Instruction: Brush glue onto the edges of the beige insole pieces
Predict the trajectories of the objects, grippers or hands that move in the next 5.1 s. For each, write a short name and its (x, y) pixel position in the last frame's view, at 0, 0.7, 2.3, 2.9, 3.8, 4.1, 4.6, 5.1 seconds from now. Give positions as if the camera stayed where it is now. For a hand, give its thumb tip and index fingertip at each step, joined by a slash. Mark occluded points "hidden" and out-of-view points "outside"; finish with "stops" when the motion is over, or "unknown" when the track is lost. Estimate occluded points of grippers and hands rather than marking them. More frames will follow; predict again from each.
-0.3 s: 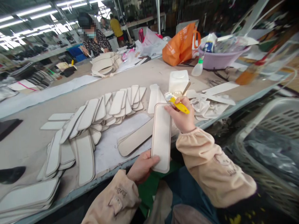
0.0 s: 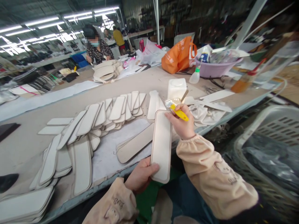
yellow glue brush: (178, 111) (179, 110) (181, 111) (157, 130) (135, 145) (158, 129) (135, 161) (158, 134)
right hand: (167, 114)/(176, 111) (168, 114)/(177, 110) (172, 111)/(177, 109) (156, 127)/(153, 130) (131, 143)/(132, 146) (153, 129)/(154, 129) (131, 159)/(133, 160) (152, 134)/(153, 135)

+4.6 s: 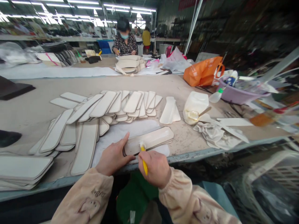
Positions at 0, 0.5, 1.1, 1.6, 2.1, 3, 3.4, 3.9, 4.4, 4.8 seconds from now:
yellow glue brush: (144, 161) (174, 141) (151, 151) (151, 159) (221, 132) (225, 130) (206, 128) (180, 129) (177, 131) (176, 131)
white liner strip: (168, 110) (168, 110) (168, 110) (168, 110) (168, 110) (170, 108) (163, 130) (150, 138) (149, 140) (148, 140)
left hand: (133, 155)/(128, 132) (134, 156)/(129, 132) (134, 154)/(127, 133) (134, 154)/(127, 132) (148, 132)/(142, 124) (169, 110)/(167, 111) (151, 131)/(148, 134) (131, 142)/(129, 143) stops
right hand: (141, 157)/(142, 159) (168, 139)/(166, 140) (149, 151)/(147, 150) (150, 157)/(148, 156) (217, 127)/(210, 128) (222, 127)/(215, 124) (197, 126)/(201, 124) (173, 130)/(176, 128) (171, 133)/(172, 130) (171, 133)/(172, 130)

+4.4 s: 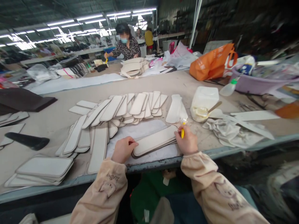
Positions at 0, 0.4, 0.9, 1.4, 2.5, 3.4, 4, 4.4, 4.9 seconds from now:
yellow glue brush: (183, 129) (182, 130) (182, 130) (160, 141) (194, 125) (196, 125) (198, 125) (210, 121) (212, 120)
beige insole piece: (156, 145) (156, 145) (156, 145) (156, 145) (158, 138) (170, 154) (175, 155) (183, 150) (183, 153)
white liner strip: (156, 140) (154, 141) (154, 141) (154, 141) (158, 137) (169, 154) (174, 155) (182, 150) (182, 153)
left hand: (137, 143)/(135, 145) (137, 144)/(135, 146) (136, 144)/(135, 143) (136, 143)/(135, 143) (150, 137)/(149, 130) (171, 149)/(173, 149) (175, 148)/(178, 149) (185, 174)/(185, 163) (184, 175)/(186, 164)
right hand: (177, 132)/(178, 129) (177, 133)/(178, 129) (178, 132)/(177, 129) (156, 149)/(158, 145) (178, 127)/(190, 125) (182, 123)/(193, 124) (186, 123)/(195, 124) (196, 121)/(209, 121) (198, 121)/(212, 121)

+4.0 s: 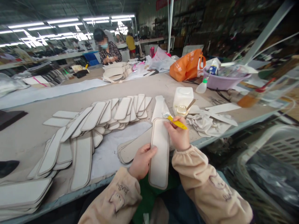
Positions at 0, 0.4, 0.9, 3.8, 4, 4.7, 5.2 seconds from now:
yellow glue brush: (176, 122) (186, 117) (187, 117) (176, 127) (175, 127) (152, 141) (134, 147)
beige insole piece: (160, 153) (167, 147) (167, 150) (117, 102) (125, 108) stops
white liner strip: (160, 153) (167, 147) (166, 150) (117, 102) (125, 108) stops
left hand: (158, 147)/(162, 147) (168, 169)/(169, 158) (168, 170)/(170, 160) (120, 93)/(121, 98) (120, 98)/(117, 99) (129, 159)/(124, 143) (127, 160)/(119, 140)
right hand: (166, 122)/(174, 122) (175, 118)/(185, 117) (176, 118)/(187, 117) (167, 130)/(171, 129) (168, 131)/(171, 129) (151, 138)/(147, 140) (131, 145)/(131, 149)

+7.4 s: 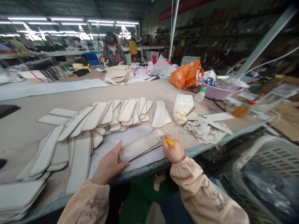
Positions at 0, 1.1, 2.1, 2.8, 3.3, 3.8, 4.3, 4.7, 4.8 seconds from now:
yellow glue brush: (167, 140) (206, 128) (197, 127) (165, 133) (165, 133) (165, 134) (147, 145) (159, 140) (166, 135)
white liner strip: (159, 114) (159, 114) (147, 134) (142, 144) (143, 145) (142, 146) stops
left hand: (126, 161)/(121, 141) (162, 127)/(157, 124) unknown
right hand: (163, 138)/(162, 138) (205, 124)/(198, 125) (187, 127)/(192, 122) (160, 136)/(161, 130) (160, 136)/(161, 132) (160, 136)/(161, 131) (145, 150)/(144, 147) (154, 145)/(154, 140) (161, 138)/(162, 134)

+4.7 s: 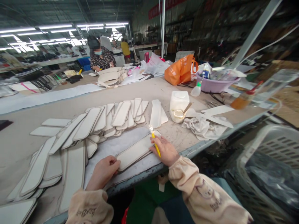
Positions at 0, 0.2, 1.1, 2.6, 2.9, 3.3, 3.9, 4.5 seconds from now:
yellow glue brush: (156, 142) (163, 137) (176, 126) (185, 121) (184, 122) (183, 123) (183, 126) (190, 123)
beige insole piece: (138, 152) (138, 152) (143, 144) (164, 160) (166, 157) (165, 161) (163, 160) (117, 114)
white liner strip: (138, 150) (139, 150) (140, 144) (166, 161) (168, 159) (168, 162) (166, 161) (119, 113)
left hand: (119, 162)/(117, 168) (118, 162)/(117, 167) (131, 152)/(129, 148) (164, 183)/(170, 183) (168, 194)/(173, 187) (166, 178)/(171, 178) (160, 166)/(162, 169) (118, 106)/(116, 110)
right hand: (151, 148)/(151, 143) (158, 140)/(158, 136) (162, 131)/(174, 124) (174, 124)/(182, 121) (173, 125)/(182, 122) (172, 126)/(180, 123) (172, 127)/(178, 125) (182, 122)/(186, 121)

